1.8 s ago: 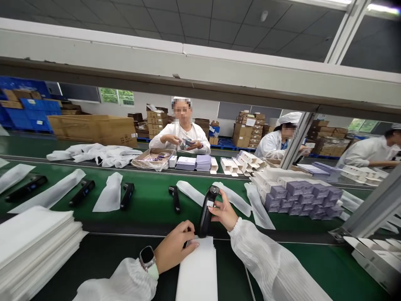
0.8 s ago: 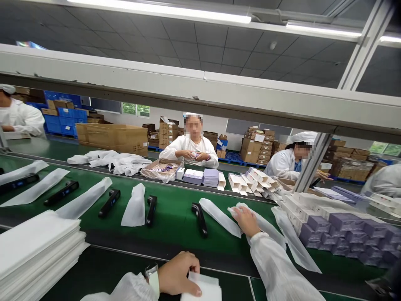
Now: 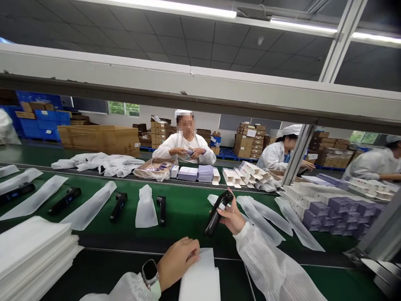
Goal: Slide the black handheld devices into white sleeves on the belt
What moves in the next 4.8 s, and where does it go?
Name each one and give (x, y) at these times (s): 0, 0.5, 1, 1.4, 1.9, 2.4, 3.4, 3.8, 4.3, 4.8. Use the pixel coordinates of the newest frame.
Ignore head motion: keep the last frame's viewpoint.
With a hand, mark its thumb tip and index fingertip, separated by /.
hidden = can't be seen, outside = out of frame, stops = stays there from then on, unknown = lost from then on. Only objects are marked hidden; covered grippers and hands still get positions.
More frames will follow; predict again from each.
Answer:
black handheld device: (218, 212) (206, 226) hidden hidden hidden hidden hidden hidden hidden hidden
black handheld device: (162, 210) (162, 210) (162, 210) (162, 210) (193, 207) hidden hidden hidden hidden hidden
black handheld device: (118, 207) (118, 207) (118, 207) (118, 207) (118, 207) (118, 207) (118, 207) (118, 207) (118, 207) (218, 212)
white sleeve: (198, 274) (209, 277) (201, 261) (237, 224) (288, 230) stops
white sleeve: hidden hidden hidden hidden (194, 285) (201, 292) (203, 283) (202, 275) (249, 203) (305, 227)
left hand: (199, 258)/(198, 260) (202, 239)/(197, 248) (199, 232)/(198, 228) (197, 277)/(191, 275) (198, 264)/(199, 261) (199, 259)/(198, 261) (204, 255)/(197, 264) (200, 228)/(202, 232) (204, 280)/(199, 273) (204, 264)/(199, 265)
right hand: (218, 209)/(228, 191) (208, 223)/(206, 221) (212, 227)/(209, 241) (233, 198)/(233, 198) (198, 207)/(198, 200) (213, 214)/(221, 194) (212, 215)/(216, 202) (212, 239)/(206, 242) (241, 199)/(242, 195) (215, 209)/(220, 197)

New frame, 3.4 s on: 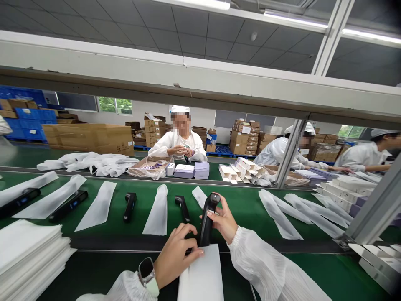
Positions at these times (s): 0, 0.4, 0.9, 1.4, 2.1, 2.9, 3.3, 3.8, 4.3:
black handheld device: (182, 208) (182, 208) (182, 208) (215, 203) (212, 223) hidden hidden hidden hidden
black handheld device: (130, 207) (130, 207) (130, 207) (130, 207) (130, 207) (130, 207) (190, 203) (211, 207) (205, 221)
white sleeve: (202, 273) (200, 264) (245, 195) (300, 214) stops
white sleeve: hidden hidden (200, 283) (200, 285) (202, 284) (243, 217) (251, 216) stops
left hand: (202, 247)/(195, 256) (197, 221)/(199, 225) (203, 271)/(198, 264) (202, 256)/(198, 257) (204, 255)/(195, 263) (209, 252)/(204, 249) (198, 262)/(196, 260) (200, 253)/(198, 257) (205, 258)/(191, 257)
right hand: (209, 208)/(213, 196) (210, 231)/(204, 234) (237, 192)/(238, 189) (212, 203)/(217, 191) (211, 216)/(214, 203) (237, 191)/(237, 192) (190, 208)/(192, 202) (208, 204)/(215, 188) (205, 208)/(207, 194)

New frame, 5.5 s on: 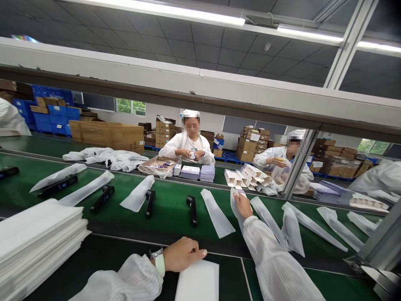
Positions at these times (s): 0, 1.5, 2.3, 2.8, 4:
black handheld device: (192, 210) (218, 219) (216, 223) hidden hidden
black handheld device: (150, 202) (150, 202) (150, 202) (150, 202) (213, 218)
white sleeve: (239, 209) (289, 218) stops
white sleeve: (198, 282) (198, 276) (204, 274) (229, 259) (278, 224)
left hand: (205, 247)/(196, 260) (198, 253)/(205, 247) (204, 253)/(198, 259) (209, 220)/(209, 216) (201, 254)/(198, 256)
right hand: (237, 189)/(234, 192) (219, 214)/(229, 196) (216, 214)/(225, 197) (226, 214)/(219, 218) (215, 212)/(224, 193)

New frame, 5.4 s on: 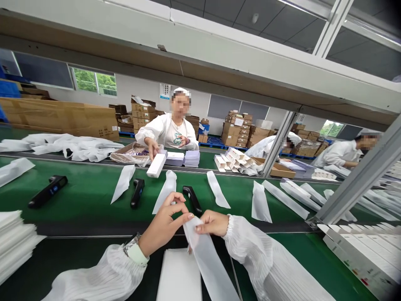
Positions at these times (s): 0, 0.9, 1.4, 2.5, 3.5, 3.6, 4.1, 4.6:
black handheld device: (192, 201) (204, 191) (195, 208) hidden hidden hidden hidden hidden
black handheld device: (137, 192) (137, 192) (137, 192) (137, 192) (198, 206) (194, 202) hidden hidden
white sleeve: (208, 259) (298, 205) (298, 205) (298, 205) (298, 205) (298, 205) (298, 205) hidden
white sleeve: (180, 275) (181, 266) (181, 271) (233, 198) (250, 201) stops
white sleeve: hidden hidden hidden (180, 274) (184, 273) (180, 275) (172, 268) (222, 184)
left hand: (193, 212)/(190, 216) (181, 243)/(177, 247) (181, 242)/(175, 251) (181, 258)/(178, 247) (184, 239)/(183, 242) (186, 237)/(183, 237) (184, 214)/(184, 208) (190, 241)/(184, 238)
right hand: (197, 226)/(196, 237) (205, 195)/(205, 186) (198, 197)/(206, 181) (239, 172)/(235, 173) (198, 201)/(208, 180) (197, 200)/(205, 181) (189, 219)/(188, 223) (226, 175)/(225, 176)

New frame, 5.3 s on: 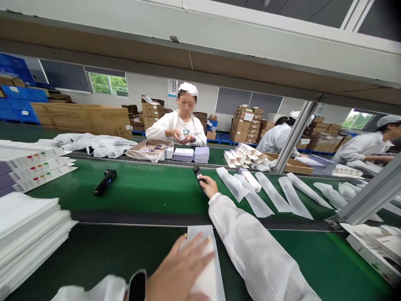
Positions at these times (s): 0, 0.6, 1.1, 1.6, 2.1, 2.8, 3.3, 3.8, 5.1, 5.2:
black handheld device: (200, 178) (226, 188) (223, 190) (210, 199) (230, 219) hidden hidden hidden hidden hidden
white sleeve: (204, 261) (194, 275) (196, 239) (199, 256) (209, 274) outside (247, 193) (308, 196) stops
white sleeve: hidden hidden hidden hidden hidden (190, 258) (190, 258) (190, 258) (192, 276) (191, 275)
left hand: (212, 291)/(218, 251) (197, 249)/(194, 237) (192, 236)/(196, 233) (198, 234)/(192, 238) (212, 207)/(204, 210) (235, 234)/(221, 241) (205, 216)/(201, 206) unknown
right hand: (200, 180)/(198, 176) (224, 188)/(233, 176) (222, 189)/(232, 178) (205, 202)/(216, 175) (221, 197)/(212, 207) (240, 241)/(219, 241) (238, 191)/(241, 183) (230, 180)/(234, 169) (250, 198)/(254, 190) (255, 195)/(261, 187)

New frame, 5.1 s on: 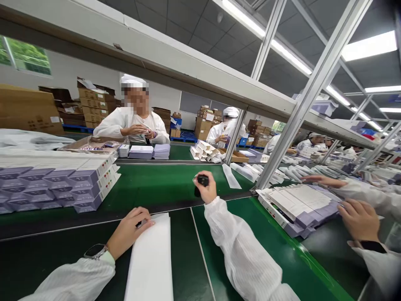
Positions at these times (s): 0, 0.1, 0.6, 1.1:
black handheld device: (201, 183) (205, 177) (179, 183) (160, 187)
right hand: (196, 181)/(199, 175) (200, 178)/(204, 172) (189, 173)/(191, 170) (165, 180)/(167, 175)

